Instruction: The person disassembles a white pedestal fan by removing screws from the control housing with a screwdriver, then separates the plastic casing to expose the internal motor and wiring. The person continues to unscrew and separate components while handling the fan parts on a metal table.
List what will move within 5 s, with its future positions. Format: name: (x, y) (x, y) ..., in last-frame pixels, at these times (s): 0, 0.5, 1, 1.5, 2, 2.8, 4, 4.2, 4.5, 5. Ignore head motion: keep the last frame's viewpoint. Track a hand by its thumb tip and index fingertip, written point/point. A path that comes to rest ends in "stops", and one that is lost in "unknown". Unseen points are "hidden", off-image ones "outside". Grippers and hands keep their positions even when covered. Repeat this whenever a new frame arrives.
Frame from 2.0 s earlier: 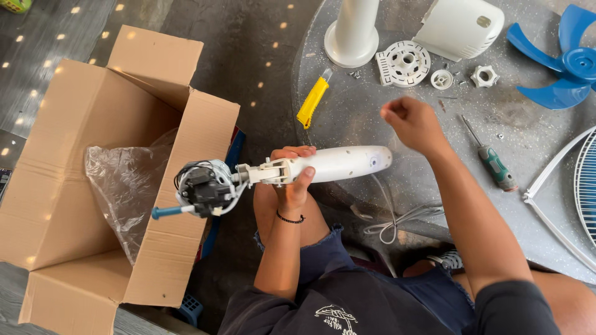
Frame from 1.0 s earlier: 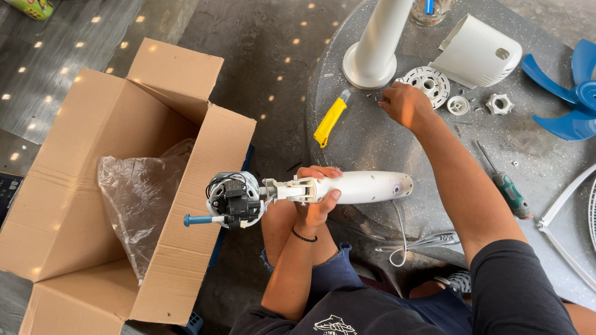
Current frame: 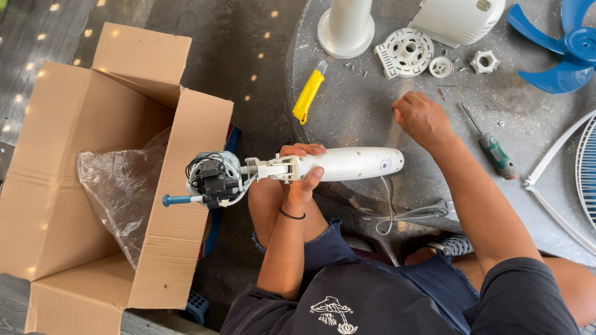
white fan control housing with motor and cord: (309, 167) (323, 165) (326, 165) (327, 165) (325, 167) (329, 167) (320, 168) stops
small metal screw: (377, 115) (390, 162) (382, 167) (383, 167) (384, 168) (391, 178) (444, 179) (438, 177) (434, 174) (432, 172)
left hand: (322, 169)/(305, 154) (333, 172)/(318, 153) (341, 174)/(324, 153) (345, 181)/(326, 154) (343, 177)/(325, 156) (335, 178)/(317, 157) (320, 182)/(303, 159) (318, 182)/(300, 158) stops
right hand: (397, 110)/(398, 106) (395, 166)/(396, 160) (387, 169)/(391, 166) (342, 183)/(346, 177) (389, 172)/(397, 164) (394, 183)/(402, 176) (448, 187)/(465, 181) (443, 186)/(458, 180) (434, 181)/(452, 177) (433, 178)/(451, 178)

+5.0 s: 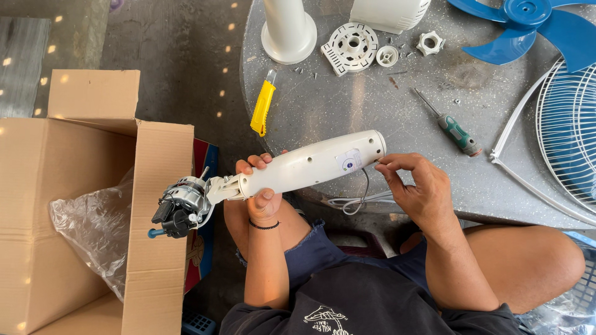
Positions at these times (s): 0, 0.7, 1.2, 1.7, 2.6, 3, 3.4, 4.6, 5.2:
white fan control housing with motor and cord: (269, 178) (268, 178) (270, 171) (278, 170) stops
green-handled screwdriver: (447, 123) (447, 123) (457, 124) (443, 163) (422, 158) stops
left hand: (273, 193)/(251, 173) (271, 193)/(250, 171) (275, 181)/(254, 163) (293, 177)/(269, 162) stops
right hand: (379, 168)/(394, 165) (411, 146)/(419, 139) (454, 136)/(466, 122) (460, 180)/(468, 160) (437, 165)/(459, 149) (428, 165)/(450, 148) (425, 163)/(447, 146) (430, 170)/(453, 155) (424, 167)/(442, 154)

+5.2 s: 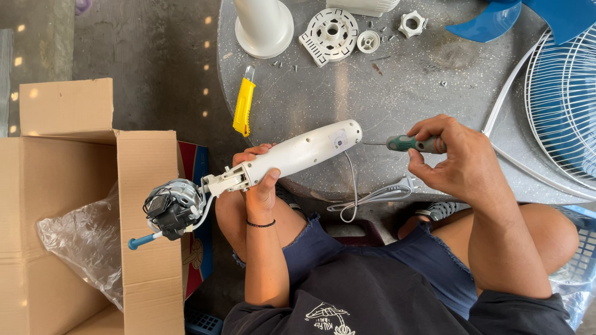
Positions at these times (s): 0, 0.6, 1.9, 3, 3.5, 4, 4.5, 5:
white fan control housing with motor and cord: (264, 166) (264, 166) (266, 164) (262, 139) (255, 98) (249, 96) stops
green-handled screwdriver: (402, 143) (402, 143) (392, 143) (405, 125) (407, 116) (392, 108) (408, 103) (413, 102)
left hand: (278, 171)/(253, 158) (279, 172)/(254, 158) (278, 172)/(254, 157) (275, 150)/(249, 131) (256, 101)/(240, 83) (250, 96)/(234, 79) stops
right hand: (408, 153)/(425, 139) (411, 153)/(432, 135) (389, 144)/(410, 139) (419, 142)/(416, 131) (402, 127)/(422, 114) (387, 121)/(413, 117) (403, 117)/(422, 99) (412, 114)/(421, 93)

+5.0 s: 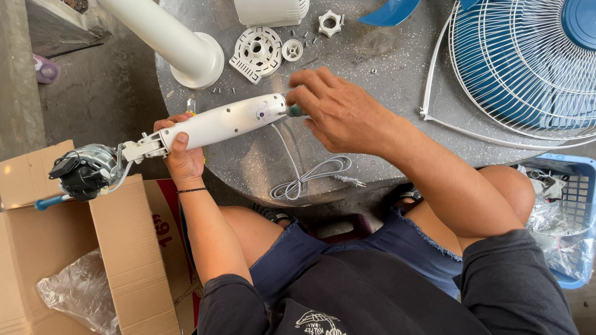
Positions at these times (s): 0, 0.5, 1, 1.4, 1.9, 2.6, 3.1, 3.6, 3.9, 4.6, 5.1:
white fan control housing with motor and cord: (185, 134) (186, 134) (186, 135) (186, 136) (186, 136) (187, 137) (191, 143) (187, 147) (208, 137) (223, 167) (243, 195)
green-handled screwdriver: (296, 110) (295, 110) (296, 111) (299, 108) (295, 102) (264, 96) (267, 94) (279, 104) (321, 118) (333, 232) (333, 232)
left hand: (185, 135)/(169, 126) (186, 136)/(170, 126) (184, 137)/(170, 128) (185, 137)/(170, 128) (184, 135)/(170, 127) (179, 131)/(168, 126) (175, 132)/(169, 129) (180, 135)/(163, 133) (207, 121)/(188, 115) (195, 157)/(202, 155) (217, 193)/(233, 185)
right hand: (302, 120)/(298, 101) (302, 117)/(291, 103) (311, 111)/(296, 104) (298, 121)/(310, 93) (297, 112)/(296, 86) (280, 76)/(278, 52) (273, 61)/(276, 41) (284, 83)/(304, 59) (340, 115)/(331, 95) (339, 166)/(341, 110) (346, 144)/(324, 140)

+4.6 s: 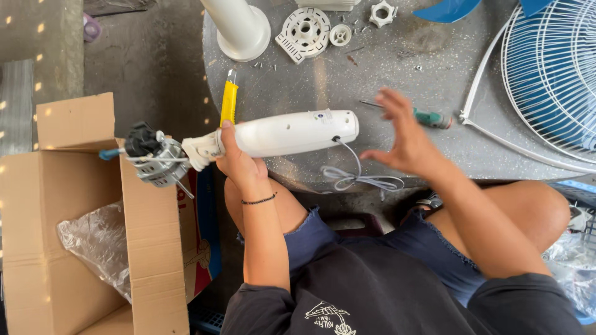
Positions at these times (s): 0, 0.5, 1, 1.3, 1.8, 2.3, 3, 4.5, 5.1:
white fan control housing with motor and cord: (250, 139) (266, 169) (263, 164) (270, 163) (269, 159) (269, 162) (268, 167) (276, 179) (274, 175)
left hand: (225, 124)/(231, 124) (240, 163)/(255, 158) (332, 172)/(312, 123) (342, 150)/(332, 136) (329, 166)/(320, 116) (329, 176)/(307, 127) (337, 173)/(317, 135) (337, 155)/(329, 141) (339, 181)/(322, 137)
right hand: (365, 155)/(379, 100) (380, 132)/(357, 126) (372, 120)/(355, 126) (402, 126)/(364, 130) (373, 109)/(359, 118) (356, 154)/(353, 126) (359, 158)/(356, 138) (349, 163)/(357, 127) (348, 157)/(350, 129)

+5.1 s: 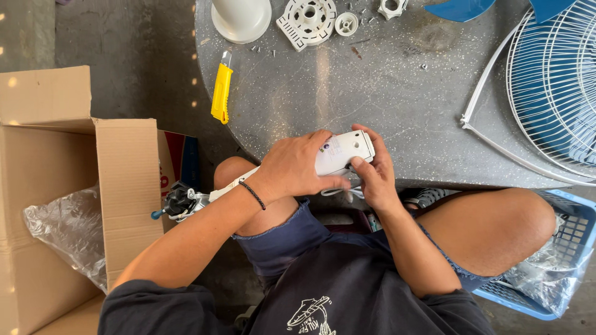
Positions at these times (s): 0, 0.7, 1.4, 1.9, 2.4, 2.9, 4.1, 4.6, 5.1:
white fan control housing with motor and cord: (275, 174) (271, 191) (273, 202) (281, 208) (283, 207) (286, 208) (246, 164) (239, 170) (220, 194)
left hand: (346, 186)/(330, 138) (338, 206)/(347, 168) (350, 206)/(341, 156) (332, 216)/(305, 181) (333, 218)/(304, 177) (329, 216)/(302, 180) (233, 151)/(221, 138) (216, 156)/(208, 145) (244, 207)/(217, 162)
right hand: (355, 160)/(358, 129) (384, 127)/(350, 146) (356, 193)/(354, 156) (343, 199)/(353, 153) (341, 195)/(356, 149) (345, 193)/(355, 150) (346, 211)/(352, 150) (336, 203)/(347, 158) (334, 202)/(333, 163)

